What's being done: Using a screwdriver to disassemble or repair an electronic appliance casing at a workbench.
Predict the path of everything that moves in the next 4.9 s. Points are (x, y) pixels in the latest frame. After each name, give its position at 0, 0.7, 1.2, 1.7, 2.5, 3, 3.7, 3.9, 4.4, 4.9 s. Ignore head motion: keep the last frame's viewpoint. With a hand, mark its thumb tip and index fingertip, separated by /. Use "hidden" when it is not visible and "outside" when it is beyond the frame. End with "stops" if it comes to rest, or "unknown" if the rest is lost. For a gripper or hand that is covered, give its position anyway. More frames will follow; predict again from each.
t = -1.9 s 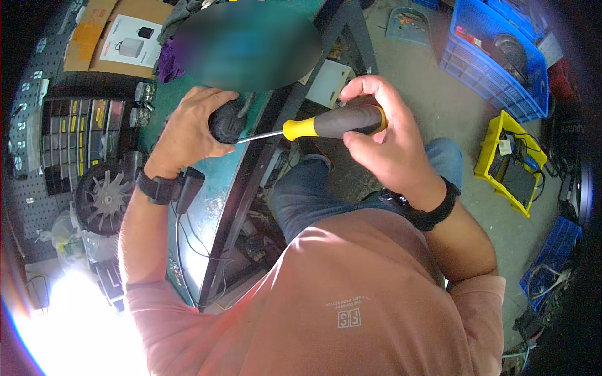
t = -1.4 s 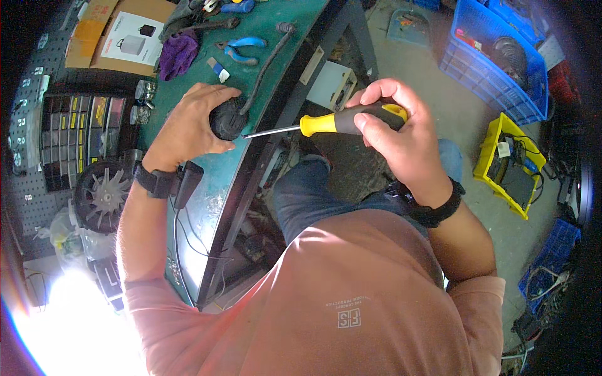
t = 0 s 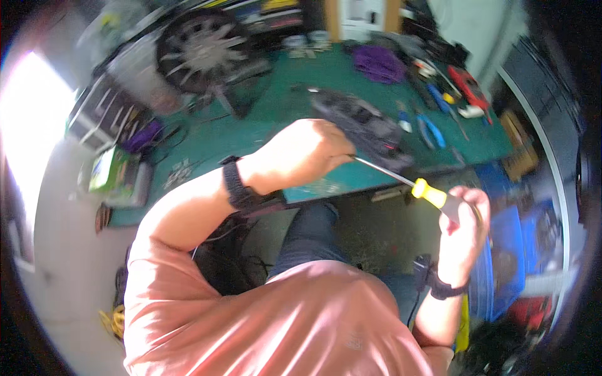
yellow and black screwdriver: (431, 195) (428, 202) (445, 211) (462, 224) (485, 190) (445, 247) (446, 236) (468, 230) (451, 205) (447, 201)
black appliance casing with cord: (365, 127) (365, 127) (365, 127) (370, 138) (362, 147) (349, 152) (351, 147) (349, 147) (333, 148) (334, 157)
left hand: (343, 163)/(346, 152) (175, 161)/(175, 157) (169, 144)/(167, 135) (381, 168)/(416, 136) (368, 172)/(404, 144) (360, 176)/(400, 153) (378, 175)/(409, 151) (367, 186)/(404, 163) (350, 170)/(387, 140) (353, 175)/(389, 143)
right hand: (464, 202)/(468, 197) (466, 213)/(465, 200) (479, 222)/(475, 209) (478, 249)/(477, 233) (491, 197)/(495, 191) (444, 261)/(455, 254) (443, 251)/(454, 243) (467, 245)/(477, 236) (453, 220)/(460, 211) (450, 221)/(456, 208)

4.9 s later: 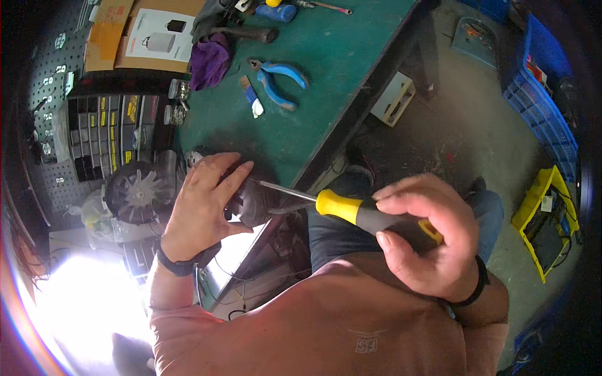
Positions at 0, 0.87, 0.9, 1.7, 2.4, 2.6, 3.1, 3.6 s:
black appliance casing with cord: (246, 199) (254, 197) (254, 196) (259, 199) stops
left hand: (245, 230)/(246, 165) (253, 226)/(252, 163) (253, 227)/(252, 164) (258, 230)/(253, 167) stops
right hand: (386, 235)/(387, 205) (370, 240)/(363, 201) (370, 241)/(363, 204) (377, 262)/(357, 227) (381, 245)/(358, 212) (381, 219)/(369, 182) (367, 244)/(348, 219) (375, 247)/(366, 209)

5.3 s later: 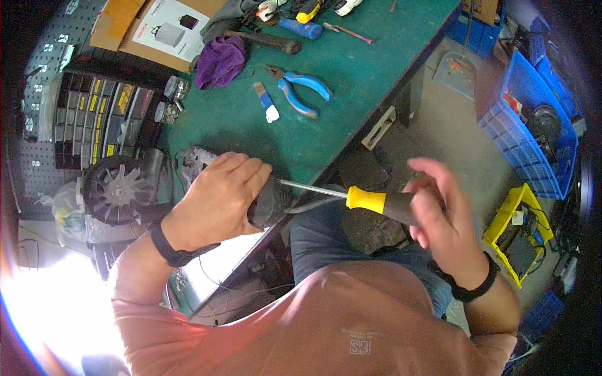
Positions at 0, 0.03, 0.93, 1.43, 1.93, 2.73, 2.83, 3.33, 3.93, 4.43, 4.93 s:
yellow and black screwdriver: (373, 201) (373, 203) (371, 201) (372, 204) (373, 202) (374, 197) (374, 194) (393, 201) (386, 199) (369, 213) (366, 213)
black appliance casing with cord: (263, 199) (264, 200) (264, 200) (264, 201) (264, 200) (264, 202) (264, 201) (245, 216) (245, 216) (245, 216) (257, 203)
left hand: (265, 230)/(265, 167) (265, 230)/(265, 167) (263, 222)/(265, 169) (263, 230)/(266, 166) (262, 231)/(264, 168) (264, 233)/(266, 169) (259, 234)/(268, 168) (365, 220)/(383, 184) (373, 214)/(380, 181) (292, 190)/(307, 164) (251, 233)/(267, 167)
right hand: (402, 217)/(414, 182) (403, 214)/(413, 181) (402, 223)/(416, 176) (410, 213)/(416, 188) (409, 198)/(407, 196) (412, 203)/(417, 175) (405, 211)/(420, 174) (411, 230)/(403, 167) (456, 191)/(408, 168) (408, 237)/(409, 200) (396, 236)/(398, 211)

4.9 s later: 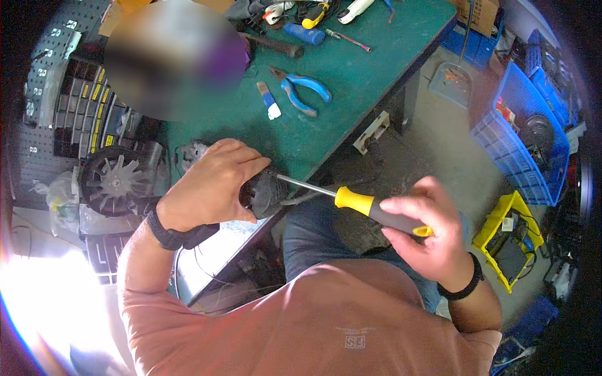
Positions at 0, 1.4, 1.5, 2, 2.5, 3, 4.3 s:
right hand: (388, 226)/(390, 201) (395, 213)/(402, 188) (397, 208)/(400, 193) (404, 199)/(412, 167) (403, 199)/(405, 175) (402, 189)/(402, 185) (400, 216)/(405, 181)

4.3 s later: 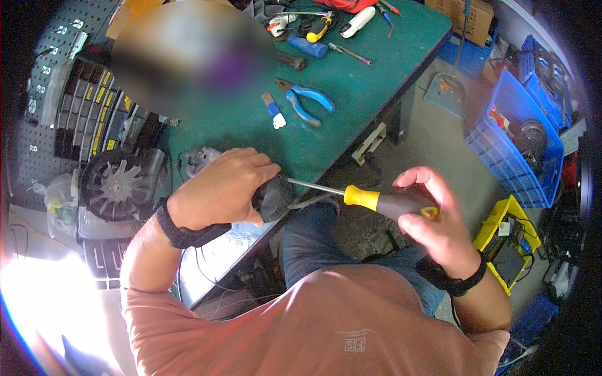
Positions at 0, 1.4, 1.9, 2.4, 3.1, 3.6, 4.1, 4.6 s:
yellow and black screwdriver: (367, 198) (367, 203) (363, 204) (361, 209) (367, 210) (377, 208) (381, 214) (430, 180)
black appliance casing with cord: (268, 196) (264, 195) (263, 195) (262, 195) (237, 180) stops
left hand: (256, 223)/(274, 169) (261, 188)/(279, 175) (263, 185)/(277, 175) (262, 183)/(276, 174) (269, 181)/(275, 173) (273, 174)/(271, 176) (235, 142)/(237, 141) (162, 269)/(160, 266)
right hand: (401, 215)/(405, 184) (399, 214)/(398, 191) (394, 224)/(395, 199) (384, 228)/(388, 202) (385, 232)/(394, 207) (397, 232)/(405, 209) (402, 239)/(409, 217) (459, 188)/(431, 189)

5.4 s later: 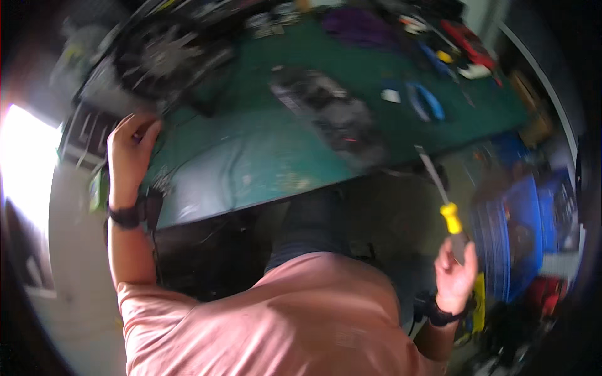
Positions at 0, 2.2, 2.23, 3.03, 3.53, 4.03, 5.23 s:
yellow and black screwdriver: (451, 217) (426, 225) (425, 225) (426, 227) (418, 227) (420, 225) (424, 216)
black appliance casing with cord: (329, 115) (320, 154) (321, 154) (324, 158) (324, 160) (326, 160) (326, 156)
left hand: (158, 127)/(153, 119) (323, 182)/(370, 146) (323, 183)/(371, 146) (323, 182)/(373, 148) (320, 181)/(373, 148) (325, 181)/(375, 150) (328, 177)/(374, 145)
right hand: (476, 240)/(458, 232) (436, 237)/(425, 239) (435, 237)/(423, 242) (431, 253)/(427, 232) (418, 259)/(427, 230) (436, 237)/(416, 232) (436, 236)/(430, 225)

